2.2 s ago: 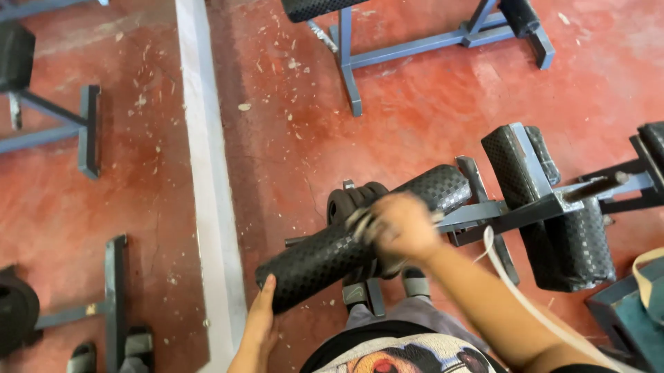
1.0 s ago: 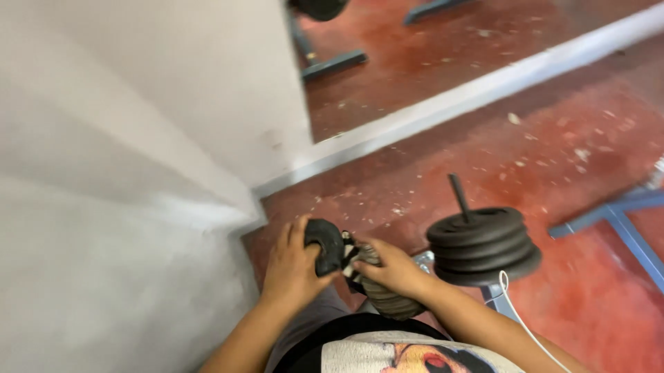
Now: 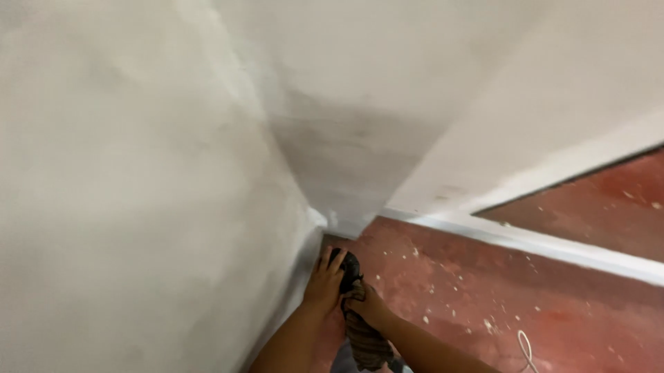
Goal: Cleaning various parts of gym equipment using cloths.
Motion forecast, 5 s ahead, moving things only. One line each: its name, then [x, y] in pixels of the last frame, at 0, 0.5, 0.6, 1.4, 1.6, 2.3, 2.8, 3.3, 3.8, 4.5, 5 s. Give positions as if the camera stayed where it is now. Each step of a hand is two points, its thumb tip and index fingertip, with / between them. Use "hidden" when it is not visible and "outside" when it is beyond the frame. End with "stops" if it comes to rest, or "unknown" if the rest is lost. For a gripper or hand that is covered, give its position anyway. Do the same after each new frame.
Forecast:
long black foam roller pad: [345, 268] [334, 241] [331, 243] [310, 271] [310, 274] [330, 242] [323, 241] [315, 239] stops
black and cream striped cloth: [356, 285] [341, 260] [340, 256] [401, 334] [370, 316] [347, 287] [355, 295] [432, 308] outside outside outside
grey-brown thin-striped cloth: [365, 332] [350, 299] [350, 295] outside [386, 361] [371, 322] [382, 331] [424, 349] outside outside outside
left hand: [341, 279]/[341, 272] [332, 254]/[330, 240] [325, 264]/[319, 242] [320, 305]/[312, 276] [324, 296]/[311, 274] [320, 265]/[322, 247] [324, 280]/[322, 252] [413, 328]/[417, 326] outside outside outside
right hand: [348, 303]/[348, 291] [340, 272]/[340, 248] [337, 266]/[338, 245] [404, 342]/[399, 330] [374, 326]/[369, 308] [349, 294]/[352, 281] [365, 303]/[362, 291] [439, 320]/[430, 318] outside outside outside

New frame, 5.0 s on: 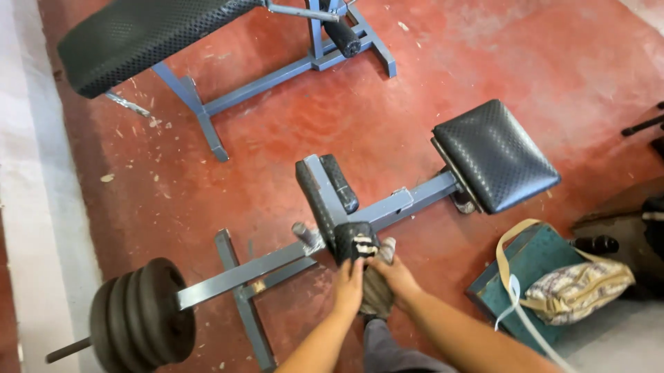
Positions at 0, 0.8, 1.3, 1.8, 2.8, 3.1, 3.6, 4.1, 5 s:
worn black foam roller pad: [355, 247] [349, 283] outside outside outside outside outside outside hidden
black and cream striped cloth: [363, 247] [363, 289] outside outside outside outside outside outside outside
grey-brown thin-striped cloth: [377, 286] [388, 302] outside outside outside outside outside outside outside
left hand: [358, 263]/[356, 261] [347, 292]/[327, 283] outside outside outside outside outside outside outside
right hand: [373, 260]/[374, 257] [373, 301]/[367, 272] outside/[222, 368] outside outside outside outside outside outside

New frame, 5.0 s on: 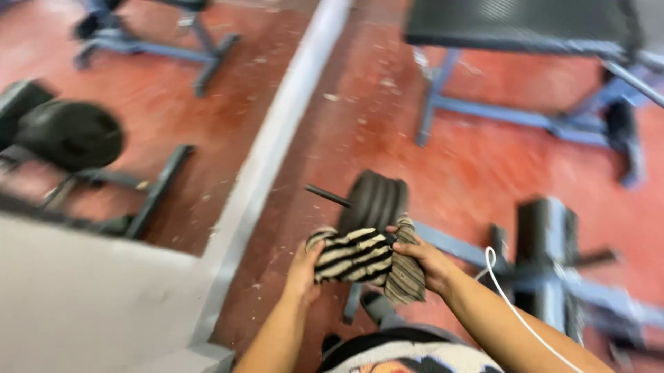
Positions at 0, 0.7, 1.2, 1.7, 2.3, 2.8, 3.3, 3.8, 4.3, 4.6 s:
black and cream striped cloth: [351, 256] [498, 281] [564, 266] [610, 251] [567, 249] [557, 239] [559, 220] [545, 264] [543, 248] [540, 245]
grey-brown thin-striped cloth: [406, 265] [570, 329] [593, 304] [629, 287] [628, 283] [600, 268] [570, 292] [546, 306] [543, 348] [568, 313]
left hand: [321, 241]/[323, 235] [478, 257]/[469, 243] [574, 262]/[557, 236] [616, 260]/[629, 247] [572, 222]/[569, 234] [563, 230]/[568, 234] [569, 203]/[570, 218] [542, 253]/[539, 253] [525, 254]/[543, 257] [520, 247]/[539, 243]
right hand: [395, 246]/[387, 229] [575, 302]/[569, 286] [597, 282]/[600, 276] [656, 282]/[658, 280] [638, 286]/[648, 279] [616, 268]/[625, 262] [577, 296]/[590, 306] [541, 321]/[581, 327] [525, 341]/[550, 352] [527, 295]/[553, 288]

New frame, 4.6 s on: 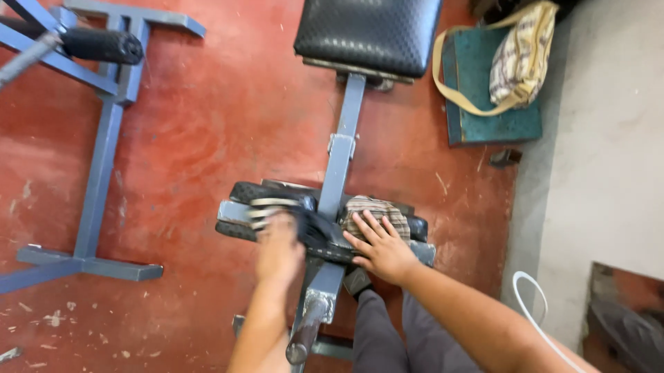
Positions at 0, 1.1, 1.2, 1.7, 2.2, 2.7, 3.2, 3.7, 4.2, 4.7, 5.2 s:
black and cream striped cloth: [290, 221] [309, 285] [345, 315] [307, 226] [303, 222] [330, 192] [335, 146] [341, 34] [311, 14] [308, 21] [304, 13]
grey-brown thin-striped cloth: [373, 221] [358, 241] [351, 235] [342, 141] [326, 151] [327, 145] [344, 106] [400, 7] outside outside outside
left hand: [296, 247]/[289, 222] [324, 306]/[302, 295] [354, 318]/[329, 312] [337, 235]/[313, 221] [331, 224]/[308, 217] [358, 200]/[336, 191] [353, 143]/[336, 136] [376, 10]/[358, 11] outside [339, 8]/outside [334, 4]/outside
right hand: [358, 266]/[347, 236] [365, 274]/[342, 258] [355, 262]/[331, 248] [342, 157]/[336, 140] [345, 178]/[317, 162] [347, 155]/[321, 152] [362, 109]/[345, 106] [410, 38]/[385, 19] [362, 19]/[339, 2] outside [397, 24]/outside

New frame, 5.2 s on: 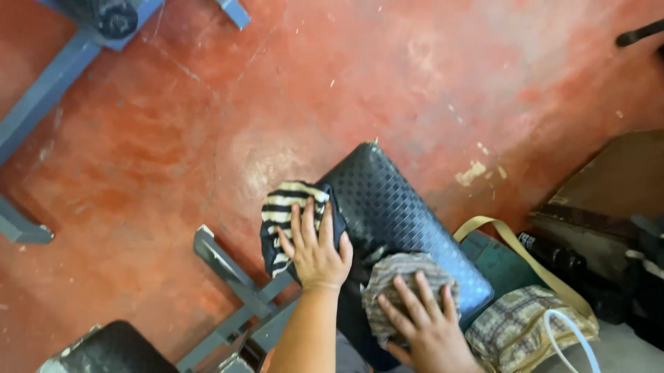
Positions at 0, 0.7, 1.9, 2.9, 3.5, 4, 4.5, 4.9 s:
black and cream striped cloth: [298, 223] [298, 226] [297, 224] [368, 357] [340, 308] [350, 340] [374, 255] [352, 352]
grey-brown thin-striped cloth: [409, 294] [415, 296] [415, 220] [388, 229] [397, 273] [417, 325] [456, 319] outside
left hand: [345, 234]/[328, 204] [345, 234]/[330, 205] [343, 233]/[328, 205] outside/[408, 371] [367, 340]/[377, 305] [376, 366]/[376, 334] [412, 305]/[419, 273] outside/[366, 352]
right hand: [385, 340]/[380, 292] [387, 332]/[384, 287] [377, 215]/[400, 178] [351, 253]/[355, 215] [381, 293]/[369, 263] [387, 344]/[383, 315] [467, 301]/[477, 293] outside/[378, 365]

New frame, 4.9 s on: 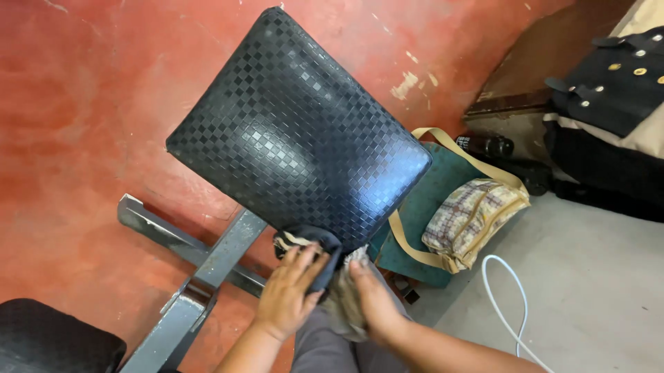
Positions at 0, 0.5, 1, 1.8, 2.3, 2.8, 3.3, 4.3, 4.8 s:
black and cream striped cloth: [308, 254] [191, 130] [165, 114] [154, 129] [241, 204] [343, 208] outside hidden hidden
grey-brown thin-striped cloth: [353, 295] [310, 106] [276, 72] [224, 54] [291, 78] [425, 148] outside hidden hidden
left hand: [323, 286]/[323, 250] [253, 135]/[221, 99] [216, 99]/[189, 79] [193, 105]/[176, 105] [276, 201]/[243, 186] [344, 199]/[338, 176] outside unknown
right hand: [358, 266]/[340, 264] [266, 148]/[277, 90] [237, 103]/[242, 44] [196, 96]/[189, 76] [286, 121]/[256, 83] [411, 116]/[370, 138] outside unknown

